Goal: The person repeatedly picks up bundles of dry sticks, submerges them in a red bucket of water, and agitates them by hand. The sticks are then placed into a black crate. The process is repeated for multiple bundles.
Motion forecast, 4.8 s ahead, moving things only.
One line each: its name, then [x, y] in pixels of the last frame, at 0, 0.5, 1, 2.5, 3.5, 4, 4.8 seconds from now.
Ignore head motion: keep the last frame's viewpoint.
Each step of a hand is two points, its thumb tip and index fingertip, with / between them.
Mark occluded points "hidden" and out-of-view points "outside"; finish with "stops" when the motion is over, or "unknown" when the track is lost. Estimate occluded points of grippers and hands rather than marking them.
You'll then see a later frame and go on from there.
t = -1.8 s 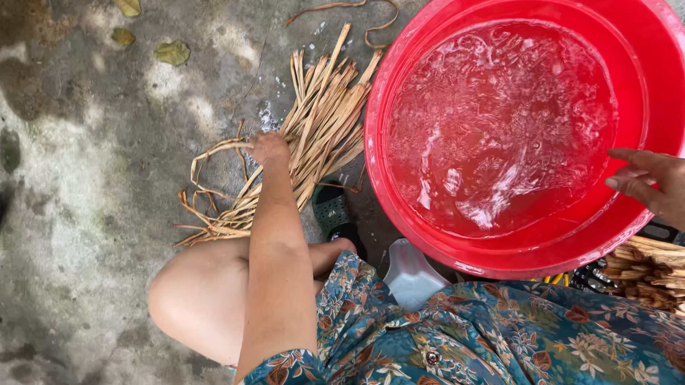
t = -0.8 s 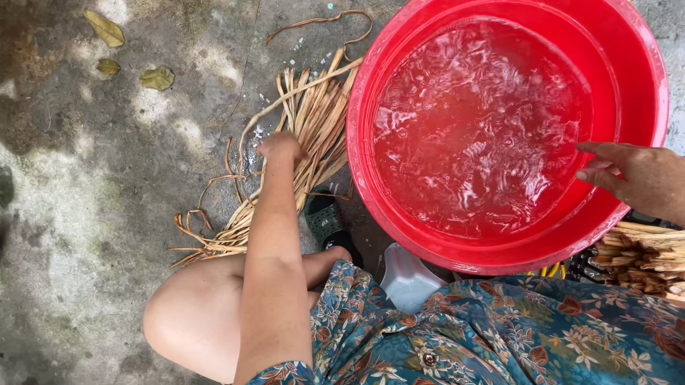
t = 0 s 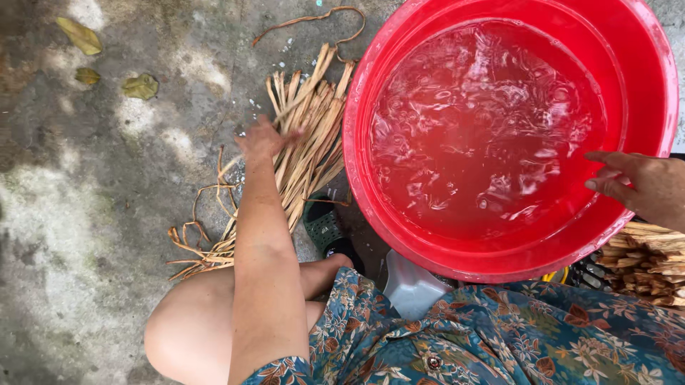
small bundle of dry tan sticks: hidden [251, 85] [420, 80] [459, 102] [457, 78] [451, 66] [458, 98]
left hand: [307, 135]/[266, 118] [259, 133]/[254, 117] [331, 135]/[339, 108] [430, 140]/[425, 136] [434, 128]/[450, 114] [447, 129]/[460, 136] [435, 136]/[439, 142]
right hand: [589, 188]/[589, 157] [569, 152]/[570, 120] [461, 159]/[464, 77] [431, 163]/[431, 157] [451, 131]/[452, 119] [456, 139]/[457, 124] [467, 138]/[448, 151]

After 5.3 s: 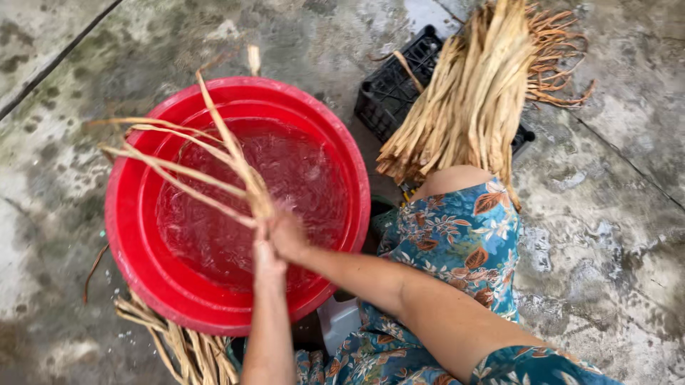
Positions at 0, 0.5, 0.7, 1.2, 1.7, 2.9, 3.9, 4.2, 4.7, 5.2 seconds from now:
small bundle of dry tan sticks: [233, 171] [229, 177] [198, 205] [236, 201] [251, 172] [236, 184] [293, 192] [247, 213] [224, 206] [228, 205]
left hand: [261, 221]/[272, 210] [246, 225]/[261, 208] [239, 233]/[258, 214] [254, 225]/[268, 213] [311, 218]/[297, 206] [261, 204]/[284, 190] [352, 226]/[346, 217] [248, 205]/[267, 194] [228, 214]/[244, 189] [241, 205]/[266, 189]
right hand: [254, 227]/[261, 204] [247, 223]/[257, 201] [248, 238]/[257, 229] [252, 237]/[259, 225] [265, 195]/[271, 183] [260, 206]/[253, 201] [289, 197]/[289, 194] [252, 218]/[250, 203] [236, 220]/[237, 192] [250, 218]/[242, 204]

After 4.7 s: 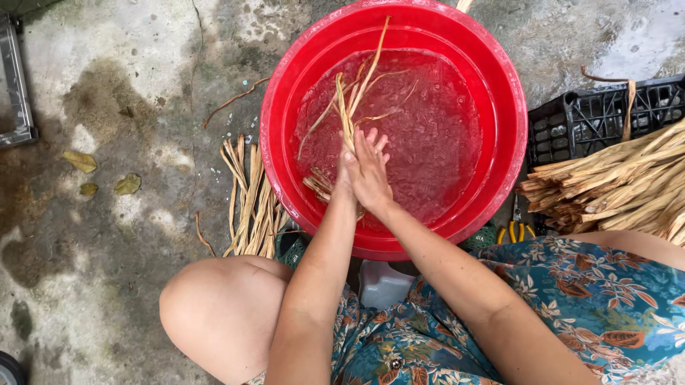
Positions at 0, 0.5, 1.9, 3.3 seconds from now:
small bundle of dry tan sticks: [348, 123] [351, 124] [351, 109] [375, 135]
left hand: [346, 132]/[368, 120] [362, 131]/[388, 132] [344, 115]/[331, 105] [388, 172]/[388, 171]
right hand: [353, 141]/[365, 118] [362, 147]/[360, 131] [421, 118]/[422, 125] [392, 174]/[388, 166]

